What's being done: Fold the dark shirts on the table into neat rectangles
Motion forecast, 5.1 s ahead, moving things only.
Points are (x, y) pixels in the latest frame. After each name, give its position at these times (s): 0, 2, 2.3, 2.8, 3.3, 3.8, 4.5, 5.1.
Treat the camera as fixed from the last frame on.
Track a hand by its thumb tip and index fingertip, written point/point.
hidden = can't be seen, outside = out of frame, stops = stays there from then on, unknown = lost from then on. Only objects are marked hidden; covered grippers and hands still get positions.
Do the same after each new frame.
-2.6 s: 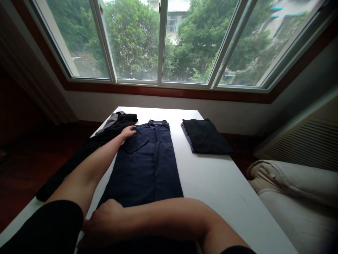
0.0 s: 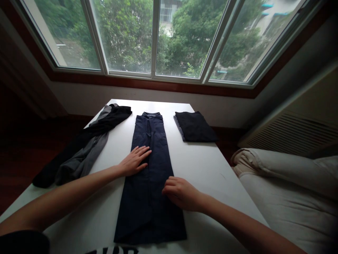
left hand: (147, 164)/(153, 152) (130, 131)/(133, 136) (131, 150)/(129, 143) (133, 142)/(134, 138) (138, 144)/(135, 134) (141, 156)/(141, 146) (139, 149)/(137, 143) (139, 206)/(146, 180)
right hand: (168, 196)/(163, 199) (168, 136)/(169, 140) (165, 153)/(168, 151) (163, 145)/(160, 140) (167, 141)/(165, 137) (149, 170)/(156, 155) (154, 145)/(157, 138) (160, 205)/(157, 180)

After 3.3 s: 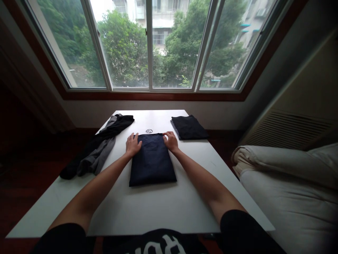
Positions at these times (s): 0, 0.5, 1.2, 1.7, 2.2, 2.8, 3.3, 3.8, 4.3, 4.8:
navy blue polo shirt: (153, 159) (151, 157) (150, 156) (151, 156) (151, 155) (154, 148) (187, 170) (197, 100) (188, 124) (188, 125)
left hand: (141, 141)/(138, 134) (144, 151)/(143, 144) (142, 145)/(140, 141) (144, 184)/(149, 165) (131, 178)/(145, 174) (139, 151)/(141, 152) (171, 102)/(168, 107) unknown
right hand: (164, 137)/(163, 134) (151, 160)/(156, 149) (154, 141)/(156, 136) (160, 182)/(157, 164) (167, 177)/(160, 170) (175, 158)/(172, 158) (207, 111)/(204, 111) (215, 98)/(213, 96) (201, 130)/(199, 129) (188, 137)/(191, 131)

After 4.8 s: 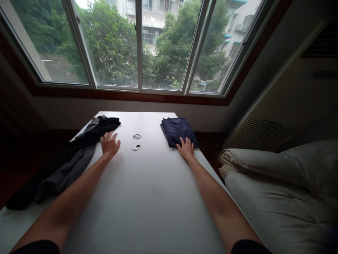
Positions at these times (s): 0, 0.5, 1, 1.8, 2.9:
black polo shirt with striped sleeve: (69, 152) (72, 154) (84, 154) (148, 193) (145, 199)
left hand: (119, 141)/(118, 136) (85, 151)/(81, 149) (114, 151)/(114, 149) (119, 163)/(116, 155) (117, 158)/(111, 157)
right hand: (177, 145)/(181, 138) (181, 146)/(182, 142) (181, 144)/(180, 141) (142, 164)/(141, 159) (144, 170)/(138, 149)

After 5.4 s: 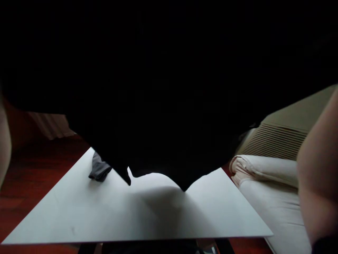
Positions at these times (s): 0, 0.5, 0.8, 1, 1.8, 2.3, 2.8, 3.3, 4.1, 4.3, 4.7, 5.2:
black polo shirt with striped sleeve: hidden (150, 166) (144, 185) (144, 184) (144, 181) (145, 178) (147, 176) (146, 175) (146, 174) (146, 174) (145, 173) (145, 171)

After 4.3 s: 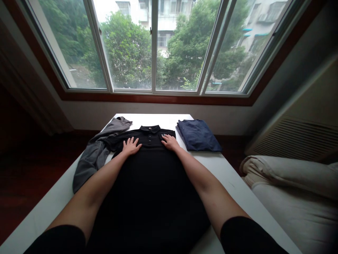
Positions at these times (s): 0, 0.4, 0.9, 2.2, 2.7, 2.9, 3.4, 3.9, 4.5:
black polo shirt with striped sleeve: (148, 183) (147, 182) (147, 181) (148, 179) (150, 175) (150, 175) (150, 175) (145, 181) (144, 180)
left hand: (141, 144)/(137, 139) (110, 140)/(103, 141) (119, 126)/(116, 127) (136, 136)/(134, 132) (139, 134)/(134, 131) (136, 133)/(131, 131) (144, 141)/(142, 137) (149, 149)/(146, 142) (164, 206)/(171, 188)
right hand: (162, 142)/(163, 137) (164, 144)/(164, 140) (166, 149)/(166, 143) (165, 143)/(166, 139) (163, 137)/(166, 134) (166, 136)/(170, 133) (165, 140)/(166, 136) (190, 167)/(187, 164) (198, 226)/(191, 219)

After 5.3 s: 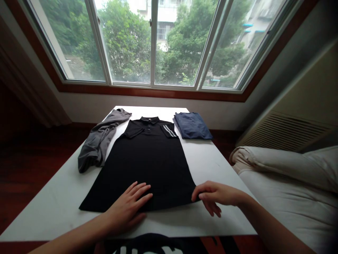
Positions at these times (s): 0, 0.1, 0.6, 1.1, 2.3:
black polo shirt with striped sleeve: (145, 162) (146, 163) (145, 163) (145, 162) (138, 160)
left hand: (141, 215)/(154, 197) (143, 218)/(155, 200) (196, 233)/(201, 213) (199, 215)/(193, 201) (144, 199)/(149, 205)
right hand: (200, 203)/(195, 208) (207, 206)/(199, 214) (179, 139)/(177, 140) (171, 125)/(173, 124) (153, 117)/(152, 116)

